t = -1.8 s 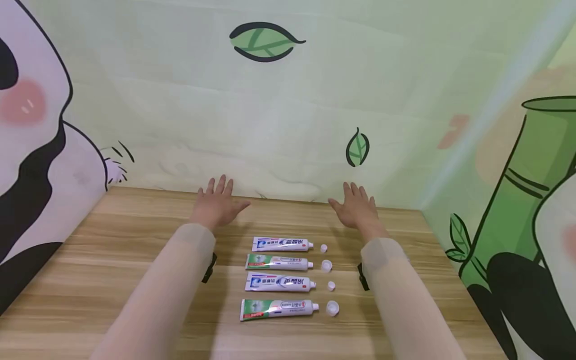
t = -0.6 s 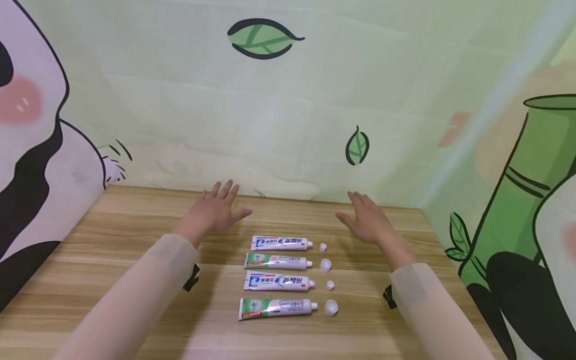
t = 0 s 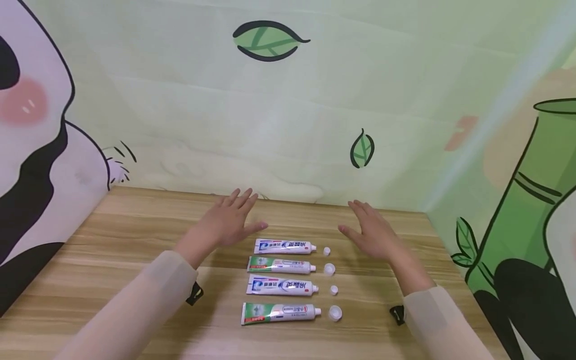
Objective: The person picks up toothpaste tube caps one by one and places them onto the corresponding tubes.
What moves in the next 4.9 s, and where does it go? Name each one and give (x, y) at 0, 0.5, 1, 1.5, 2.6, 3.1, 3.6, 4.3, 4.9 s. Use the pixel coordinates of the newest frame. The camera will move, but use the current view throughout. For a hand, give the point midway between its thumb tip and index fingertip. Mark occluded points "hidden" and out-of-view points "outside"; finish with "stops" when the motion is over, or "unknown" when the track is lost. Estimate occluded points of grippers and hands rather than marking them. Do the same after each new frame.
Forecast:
left hand: (260, 207) (265, 218) (271, 237) (278, 261) (280, 300) (276, 305) (276, 307) (277, 305) (279, 297)
right hand: (337, 211) (334, 221) (335, 234) (331, 254) (325, 301) (322, 306) (322, 309) (322, 309) (325, 298)

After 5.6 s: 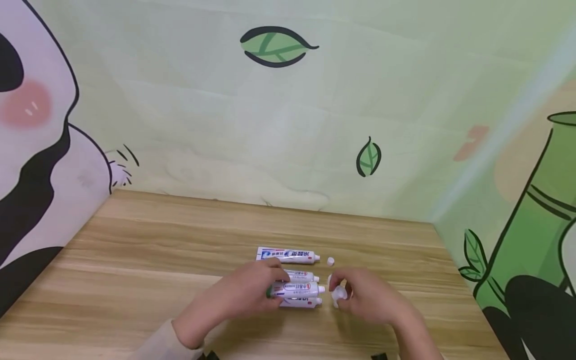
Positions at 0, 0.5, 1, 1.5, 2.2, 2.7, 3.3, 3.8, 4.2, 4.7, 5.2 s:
green and white toothpaste tube: (281, 291) (278, 279) (274, 271) (274, 270) (274, 269) (275, 267) (276, 268) stops
large white toothpaste cap: (339, 294) (340, 280) (339, 275) (336, 271) (334, 264) (333, 268) (329, 267) (324, 270) (321, 271) stops
left hand: (283, 283) (282, 272) (276, 266) (275, 267) (275, 264) (275, 262) (276, 264) stops
right hand: (329, 288) (328, 275) (326, 269) (321, 264) (322, 259) (323, 262) (318, 263) (313, 266) (311, 266) (310, 268) (310, 263)

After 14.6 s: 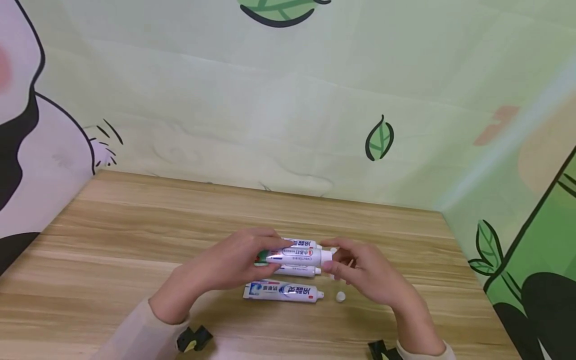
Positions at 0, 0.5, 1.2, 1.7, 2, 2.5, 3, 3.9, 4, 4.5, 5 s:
green and white toothpaste tube: (281, 257) (281, 256) (280, 256) (281, 257) (281, 257) (282, 256) (285, 263) (285, 290) (285, 290) (284, 298) (282, 313)
large white toothpaste cap: (326, 257) (326, 257) (326, 257) (326, 258) (327, 257) (327, 257) (330, 265) (327, 290) (328, 291) (326, 301) (323, 313)
left hand: (284, 251) (283, 250) (284, 251) (285, 250) (286, 251) (286, 250) (284, 256) (283, 285) (284, 286) (282, 292) (278, 306)
right hand: (314, 252) (312, 253) (314, 257) (314, 258) (314, 258) (315, 257) (317, 264) (317, 286) (317, 287) (317, 295) (315, 307)

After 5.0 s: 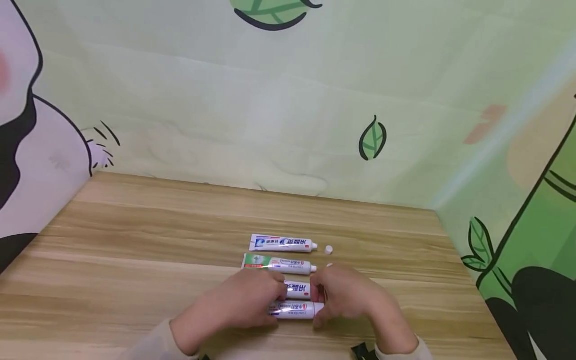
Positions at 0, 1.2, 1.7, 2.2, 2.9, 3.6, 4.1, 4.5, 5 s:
green and white toothpaste tube: (278, 310) (280, 323) stops
large white toothpaste cap: (319, 310) (319, 326) stops
blue and white toothpaste tube: (289, 290) (289, 290) (289, 290) (289, 290) (278, 289) (278, 291) (278, 288) (276, 272) (270, 265)
small white toothpaste cap: (335, 292) (335, 292) (335, 292) (335, 292) (334, 292) (335, 290) (334, 280) (332, 267) (331, 254)
left hand: (274, 303) (278, 316) (281, 285) (275, 282) (271, 285) (272, 287) (271, 284) (271, 269) (266, 260)
right hand: (310, 304) (317, 290) (324, 281) (330, 286) (326, 288) (328, 286) (327, 275) (323, 262) (319, 249)

